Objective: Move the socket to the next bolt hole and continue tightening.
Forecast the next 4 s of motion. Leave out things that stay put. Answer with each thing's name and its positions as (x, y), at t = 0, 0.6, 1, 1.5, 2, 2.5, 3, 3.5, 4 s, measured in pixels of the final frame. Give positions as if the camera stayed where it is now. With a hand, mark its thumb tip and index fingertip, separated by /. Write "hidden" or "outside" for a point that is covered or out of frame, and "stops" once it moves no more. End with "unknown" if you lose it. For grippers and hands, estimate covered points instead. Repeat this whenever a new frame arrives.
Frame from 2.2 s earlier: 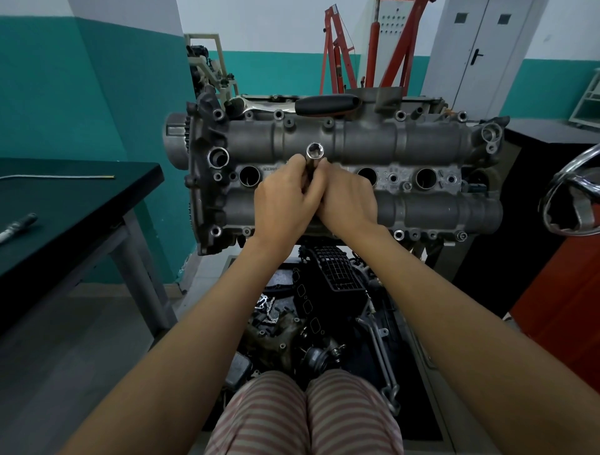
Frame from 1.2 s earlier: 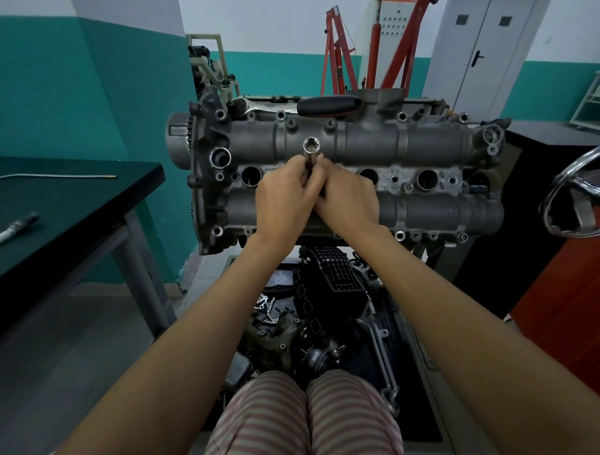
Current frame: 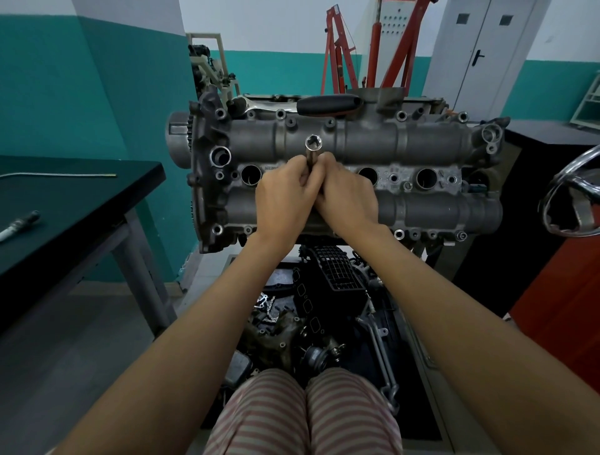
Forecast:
left hand: (320, 156)/(303, 188) (320, 156)/(305, 185) (320, 161)/(306, 175) (323, 162)/(307, 184) (324, 161)/(303, 187) (325, 159)/(302, 189) (325, 156)/(308, 184) stops
right hand: (307, 170)/(319, 167) (310, 170)/(320, 170) (311, 171)/(320, 173) (313, 174)/(321, 175) (310, 175)/(318, 178) (312, 174)/(319, 186) (306, 174)/(317, 178) (305, 174)/(316, 177) (307, 171)/(319, 172)

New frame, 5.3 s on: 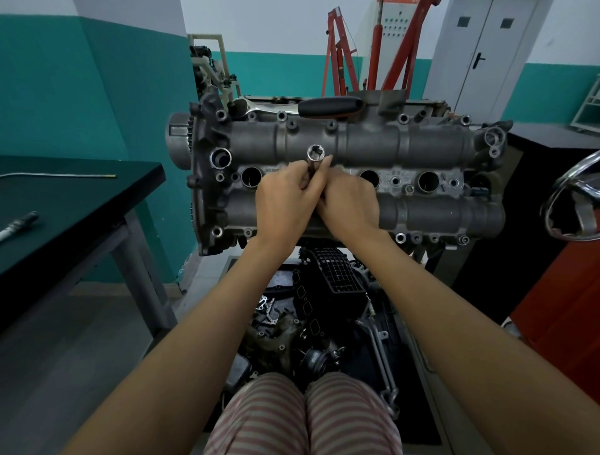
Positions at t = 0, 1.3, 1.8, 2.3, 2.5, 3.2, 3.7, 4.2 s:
left hand: (326, 160)/(305, 195) (316, 160)/(307, 183) (316, 167)/(304, 181) (323, 164)/(304, 184) (319, 161)/(306, 189) (324, 158)/(302, 193) (320, 162)/(307, 189) (318, 165)/(307, 177)

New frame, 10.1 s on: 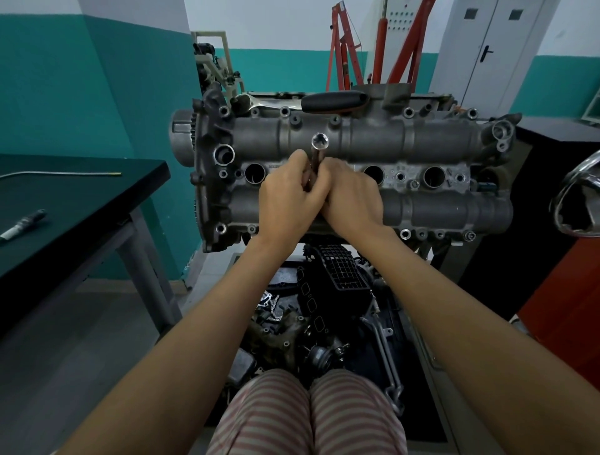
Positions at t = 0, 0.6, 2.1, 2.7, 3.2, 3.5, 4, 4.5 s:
left hand: (323, 162)/(308, 185) (321, 163)/(308, 182) (327, 155)/(309, 185) (325, 156)/(306, 188) (324, 157)/(313, 180) (330, 158)/(310, 183) (328, 156)/(310, 187) (319, 159)/(310, 171)

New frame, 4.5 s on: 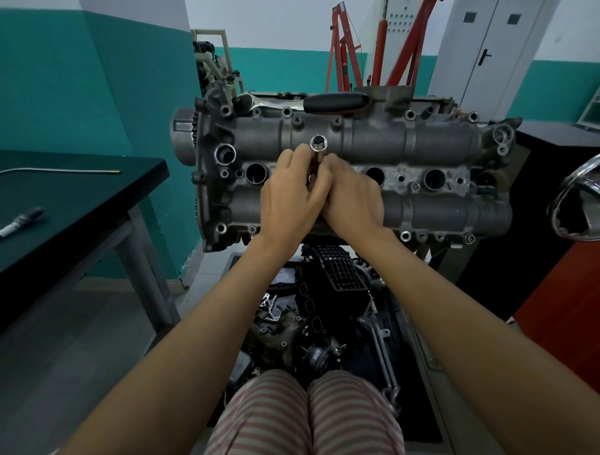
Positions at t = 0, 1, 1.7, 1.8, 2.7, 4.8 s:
chrome socket extension bar: (319, 147) (319, 163) stops
left hand: (321, 160)/(311, 172) (333, 154)/(311, 186) (320, 137)/(337, 128) (313, 159)/(331, 148) (297, 106)/(311, 102) (287, 162)/(300, 148)
right hand: (314, 170)/(325, 174) (323, 172)/(324, 186) (349, 159)/(353, 134) (324, 161)/(342, 149) (336, 165)/(334, 156) (376, 105)/(351, 119)

